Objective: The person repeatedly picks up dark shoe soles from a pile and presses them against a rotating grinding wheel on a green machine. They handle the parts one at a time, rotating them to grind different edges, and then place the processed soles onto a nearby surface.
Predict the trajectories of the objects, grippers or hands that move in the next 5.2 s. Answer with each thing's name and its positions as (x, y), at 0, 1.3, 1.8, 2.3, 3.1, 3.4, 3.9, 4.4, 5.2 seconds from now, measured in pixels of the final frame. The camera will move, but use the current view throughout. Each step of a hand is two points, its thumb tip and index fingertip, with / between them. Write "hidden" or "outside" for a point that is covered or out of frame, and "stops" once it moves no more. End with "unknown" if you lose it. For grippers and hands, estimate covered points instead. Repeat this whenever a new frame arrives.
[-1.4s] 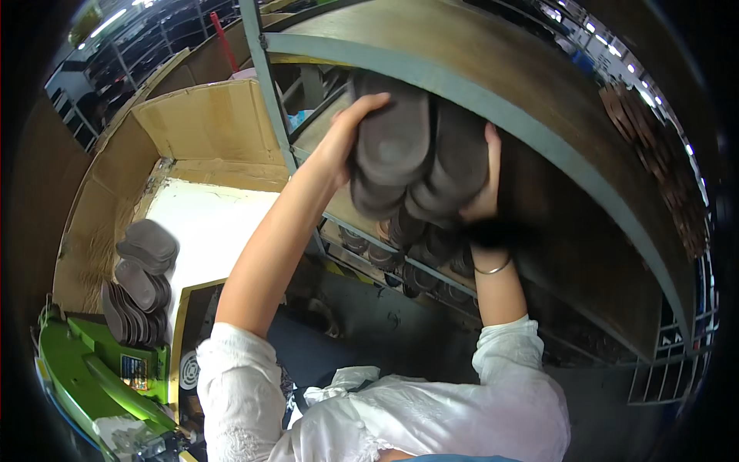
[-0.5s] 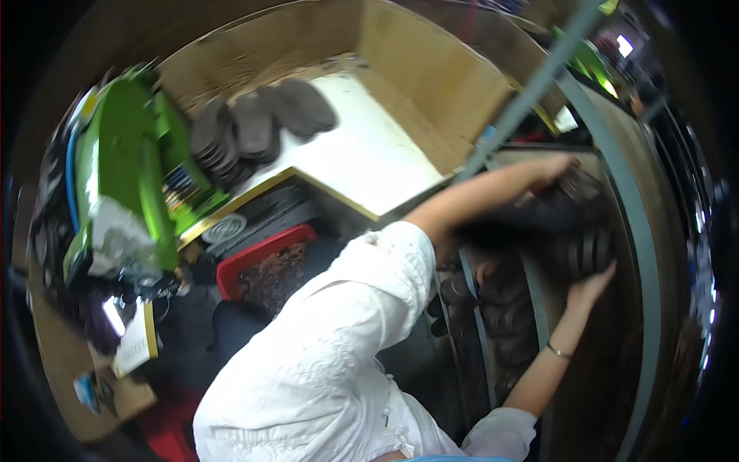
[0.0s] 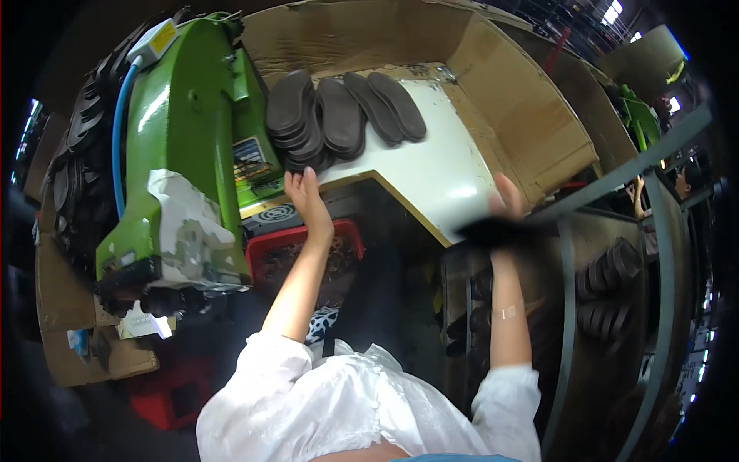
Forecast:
stack of dark shoe soles: (337, 115) (335, 127) (526, 323) (605, 411) (619, 367) (600, 377) stops
dark shoe sole: hidden hidden hidden hidden hidden hidden (69, 271) (72, 254) (238, 354)
left hand: (307, 171)/(293, 170) (318, 152)/(313, 156) (433, 367)/(436, 357) (606, 408)/(592, 378) (586, 377)/(591, 335) (403, 324)/(403, 310) (185, 302)/(177, 296) (99, 265)/(89, 267) (239, 342)/(218, 329)
right hand: (492, 195)/(500, 179) (374, 131)/(360, 139) (503, 398)/(531, 372) (592, 447)/(591, 434) (613, 396)/(614, 385) (613, 413)/(624, 416) (323, 257)/(315, 253) (339, 304)/(335, 296) (297, 364)/(289, 338)

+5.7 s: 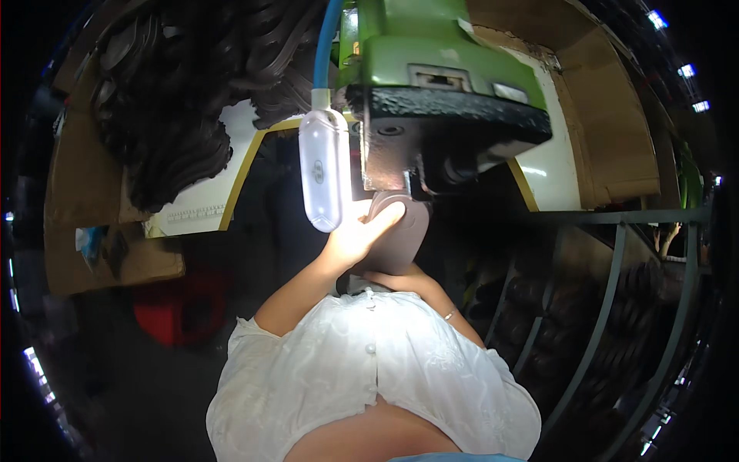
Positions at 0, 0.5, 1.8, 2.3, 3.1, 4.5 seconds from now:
dark shoe sole: (395, 233) (413, 228) (434, 220) (346, 217) (434, 225) hidden
left hand: (400, 211)/(399, 220) (357, 225)/(358, 205) (381, 214)/(382, 210) (274, 207)/(284, 199) (357, 198)/(379, 197) (262, 243)/(257, 226)
right hand: (368, 276)/(368, 260) (494, 243)/(487, 209) (509, 212)/(504, 198) (428, 216)/(417, 192) (471, 183)/(474, 173) (359, 234)/(377, 194)

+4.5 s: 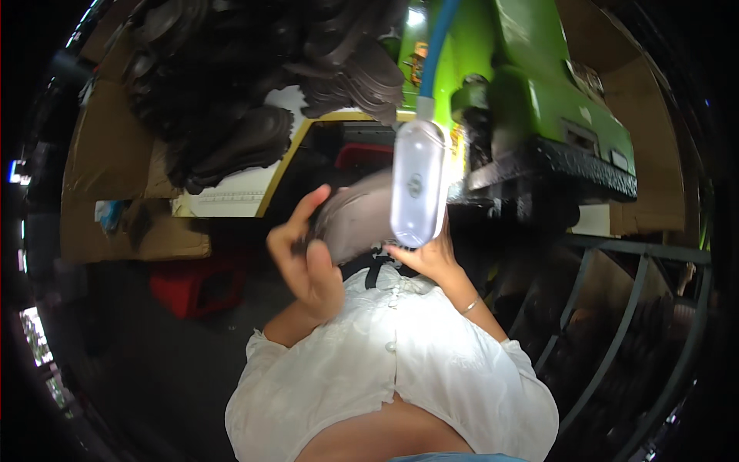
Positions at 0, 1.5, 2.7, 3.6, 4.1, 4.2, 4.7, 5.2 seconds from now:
dark shoe sole: (364, 215) (429, 236) (476, 238) (424, 242) (572, 192) hidden hidden hidden
dark shoe sole: (237, 141) (237, 141) (237, 141) (237, 141) (237, 141) (239, 139) (243, 139) (282, 161)
left hand: (318, 243)/(312, 224) (352, 218)/(354, 200) (415, 227)/(418, 212) (396, 268)/(397, 262) (277, 136)/(260, 121) (272, 127)/(242, 110) (282, 125)/(270, 104) (315, 174)/(278, 129)
right hand: (400, 237)/(424, 200) (498, 252)/(498, 218) (551, 224)/(545, 207) (432, 228)/(432, 211) (584, 197)/(595, 191) (580, 193)/(586, 193) (554, 200)/(570, 191) (485, 214)/(494, 204)

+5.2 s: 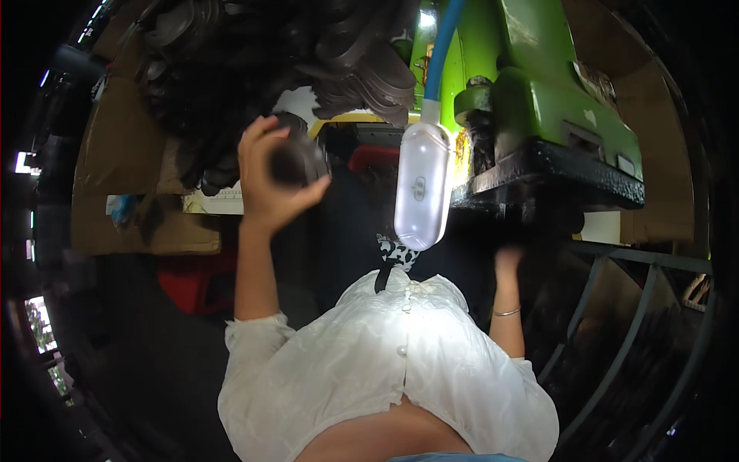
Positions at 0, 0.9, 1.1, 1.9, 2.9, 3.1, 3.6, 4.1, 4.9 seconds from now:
dark shoe sole: (291, 162) (469, 249) (486, 243) (429, 245) (450, 241) (429, 234) (435, 248) (460, 253) (464, 242)
left hand: (324, 175)/(286, 129) (440, 234)/(440, 217) (427, 232)/(428, 215) (394, 273)/(402, 260) (408, 248)/(407, 223) (363, 238)/(361, 218) (423, 284)/(424, 269) (454, 236)/(444, 211) (372, 201)/(362, 184)
right hand: (495, 219)/(505, 208) (493, 282)/(495, 263) (549, 246)/(556, 220) (444, 228)/(451, 205) (533, 228)/(532, 209) (492, 228)/(494, 209) (434, 228)/(441, 203) (455, 288)/(453, 274) (519, 253)/(513, 223)

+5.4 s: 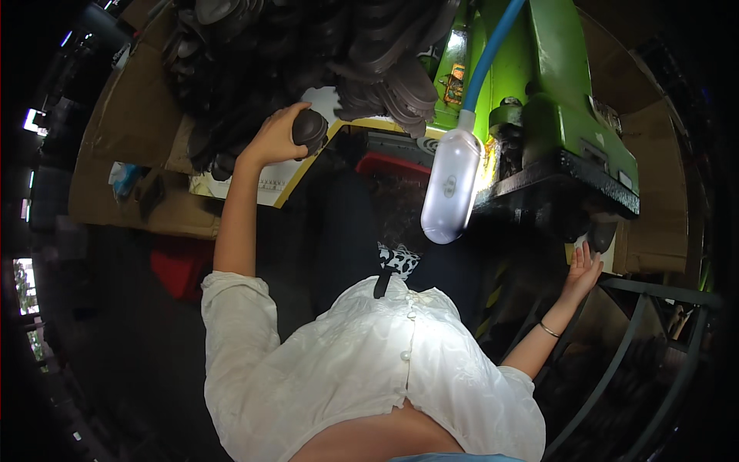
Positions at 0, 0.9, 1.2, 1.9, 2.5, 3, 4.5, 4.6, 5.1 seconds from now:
dark shoe sole: (289, 136) (461, 263) (478, 258) (436, 250) (488, 258) (458, 231) (601, 230) (610, 229) (610, 229)
bunch of dark shoe soles: hidden hidden hidden hidden hidden (233, 26) (233, 26) (238, 83) (232, 92)
left hand: (302, 144)/(308, 106) (476, 242)/(474, 227) (427, 236)/(433, 227) (383, 270)/(390, 259) (458, 239)/(456, 230) (372, 210)/(375, 195) (311, 135)/(284, 112) (312, 114)/(267, 96) (247, 100)/(229, 115)
right hand: (599, 253)/(601, 254) (418, 303)/(416, 293) (523, 299)/(528, 262) (459, 236)/(467, 215) (505, 292)/(503, 275) (518, 242)/(515, 224) (572, 230)/(590, 228) (561, 230)/(579, 224) (430, 217)/(430, 212)

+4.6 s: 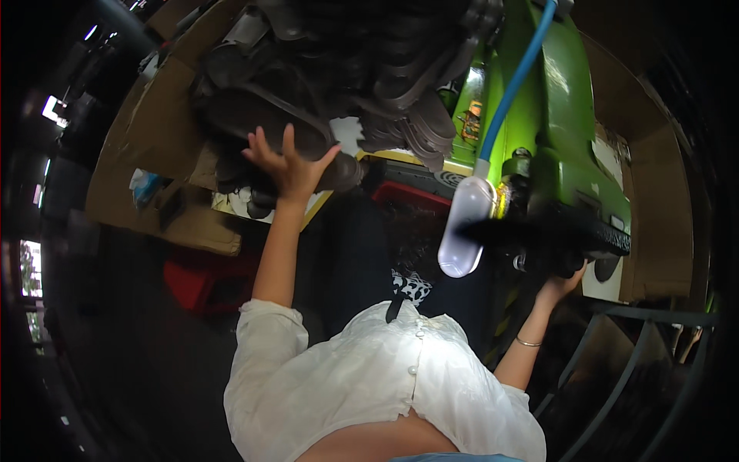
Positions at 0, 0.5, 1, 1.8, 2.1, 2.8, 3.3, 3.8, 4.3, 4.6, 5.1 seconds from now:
bunch of dark shoe soles: (263, 110) (255, 117) (248, 113) (233, 117) (153, 47) (235, 45) (223, 66) stops
dark shoe sole: hidden (320, 123) (318, 115) (411, 208) (426, 233) (440, 240) (438, 256) (480, 279) (491, 283) (465, 269) (440, 274)
left hand: (332, 144)/(291, 125) (270, 125)/(251, 139) (278, 128)/(282, 127) (264, 123)/(268, 120) (193, 46)/(182, 46) (247, 42)/(252, 7) (276, 155)/(270, 144) (481, 272)/(476, 267) (452, 273)/(454, 258) (414, 258)/(417, 238) (386, 285)/(393, 273)
right hand: (568, 259)/(586, 252) (442, 247)/(443, 242) (328, 160)/(336, 157) (435, 257)/(443, 245) (446, 275)/(453, 263) (454, 285)/(463, 273) (464, 275)/(476, 266) (454, 301)/(458, 280) (547, 296)/(556, 276) (535, 276)/(546, 257) (461, 266)/(470, 248)

